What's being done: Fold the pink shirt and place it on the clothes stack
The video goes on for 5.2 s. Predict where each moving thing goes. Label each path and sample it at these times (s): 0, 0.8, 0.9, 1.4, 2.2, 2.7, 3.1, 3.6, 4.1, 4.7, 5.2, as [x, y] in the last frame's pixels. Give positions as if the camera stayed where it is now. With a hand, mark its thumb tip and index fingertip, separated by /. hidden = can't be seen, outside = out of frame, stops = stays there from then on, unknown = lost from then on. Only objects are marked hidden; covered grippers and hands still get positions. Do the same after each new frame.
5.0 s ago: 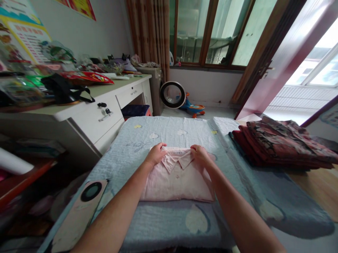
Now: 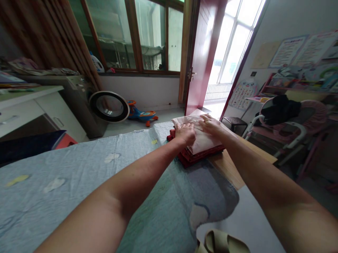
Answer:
left hand: [194, 132]/[193, 125] [175, 149]/[169, 137] [166, 158]/[161, 146] [112, 202]/[112, 185] [94, 223]/[94, 206] [92, 224]/[94, 208] [91, 224]/[93, 209] [92, 222]/[94, 207] [93, 219]/[94, 206] [92, 220]/[94, 206] [91, 222]/[95, 206]
right hand: [200, 122]/[200, 118] [195, 127]/[196, 123] [195, 127]/[196, 123] [181, 135]/[179, 125] [136, 198]/[136, 191] [136, 197]/[136, 191] [136, 197]/[137, 190] [137, 194]/[136, 189] [139, 190]/[138, 185] [163, 173]/[163, 162] [188, 142]/[191, 137]

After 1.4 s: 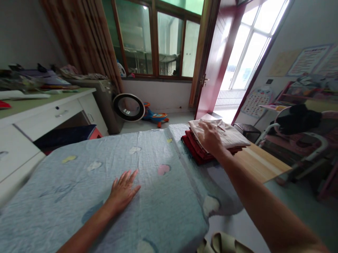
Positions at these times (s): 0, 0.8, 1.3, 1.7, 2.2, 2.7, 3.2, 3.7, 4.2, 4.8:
pale pink shirt: [219, 135] [219, 135] [219, 135] [219, 135] [219, 135] [219, 135] [219, 135] [218, 134] [202, 136] [165, 177]
left hand: [137, 185]/[136, 172] [125, 198]/[124, 186] [125, 198]/[124, 187] [124, 198]/[124, 187] [124, 196]/[124, 186] [124, 195]/[124, 185] [123, 196]/[124, 185] [123, 197]/[125, 186] [144, 185]/[147, 177] [151, 173]/[150, 166]
right hand: [199, 134]/[196, 126] [157, 184]/[156, 179] [157, 183]/[157, 179] [157, 183]/[157, 178] [157, 181]/[156, 177] [159, 178]/[157, 174] [178, 167]/[178, 158] [202, 142]/[205, 137] [190, 142]/[187, 138] [167, 183]/[165, 181]

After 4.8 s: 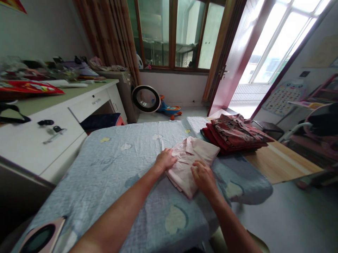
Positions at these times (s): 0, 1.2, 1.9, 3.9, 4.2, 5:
pale pink shirt: [189, 163] [140, 165] [138, 161] [92, 193] stops
coral shirt with large flowers: [239, 131] [239, 131] [239, 131] [138, 171] [139, 174] [148, 160]
left hand: [175, 158]/[173, 152] [123, 176]/[124, 165] [93, 158]/[77, 156] [94, 151]/[88, 147] [121, 181]/[128, 165] [113, 162]/[115, 151]
right hand: [193, 168]/[190, 166] [164, 157]/[169, 150] [198, 129]/[199, 129] [188, 143]/[189, 138] [163, 175]/[157, 165] [210, 136]/[210, 131]

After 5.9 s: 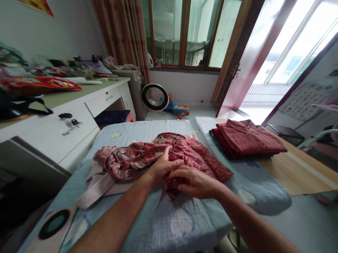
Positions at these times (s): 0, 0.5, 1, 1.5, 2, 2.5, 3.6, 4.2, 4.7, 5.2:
red speckled print shirt: [193, 162] [187, 169] [155, 154] [156, 157] [159, 146] [159, 151] [193, 168] stops
rust red shirt: [249, 136] [249, 136] [249, 136] [249, 136] [249, 136] [251, 137] [219, 149] [176, 144] [150, 160] [148, 148]
left hand: [183, 158]/[176, 145] [173, 161]/[177, 159] [93, 143]/[80, 140] [133, 158]/[138, 158] [125, 129]/[123, 125] [153, 154]/[158, 152] [187, 167]/[197, 155] [156, 133]/[163, 132] [113, 164]/[113, 170] [81, 151]/[81, 150]
right hand: [181, 187]/[170, 184] [198, 165]/[197, 159] [219, 145]/[220, 141] [192, 150]/[192, 156] [209, 124]/[208, 128] [234, 135]/[239, 135] [200, 168]/[197, 170] [208, 141]/[207, 142] [190, 136]/[192, 130] unknown

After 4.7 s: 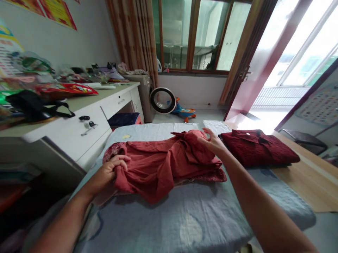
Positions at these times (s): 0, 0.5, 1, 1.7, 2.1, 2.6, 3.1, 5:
rust red shirt: [161, 163] [158, 151] [156, 161] [162, 166] [163, 161] [163, 205] stops
dark crimson shirt: [259, 147] [259, 147] [259, 147] [259, 147] [259, 147] [254, 141] [189, 149] [162, 160]
left hand: [125, 166]/[125, 172] [98, 152]/[98, 150] [146, 159]/[148, 152] [155, 160]/[157, 152] [155, 137]/[155, 137] [169, 158]/[169, 150] [167, 143]/[164, 134] [108, 155]/[116, 146]

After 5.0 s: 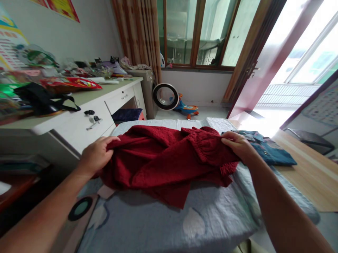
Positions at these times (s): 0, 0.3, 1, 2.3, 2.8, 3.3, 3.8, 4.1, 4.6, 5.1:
dark crimson shirt: [166, 156] [160, 154] [168, 157] stops
teal patterned shirt: [265, 148] [265, 148] [265, 148] [262, 148] [252, 147] [256, 152] [251, 129] [229, 160] [223, 168] [224, 143]
left hand: [112, 149]/[120, 141] [110, 135]/[108, 127] [151, 155]/[151, 146] [174, 164]/[168, 145] [173, 163]/[168, 145] [173, 163]/[167, 145] [174, 163]/[167, 145] [162, 147]/[163, 137] [191, 170]/[194, 145] [196, 125]/[197, 123]
right hand: [220, 140]/[220, 141] [224, 151]/[223, 152] [220, 134]/[219, 133] [239, 141]/[242, 141] [266, 131]/[270, 135] [241, 154]/[247, 152] [267, 122]/[267, 118] [199, 169]/[193, 164] [266, 159]/[263, 158] [266, 167]/[259, 164]

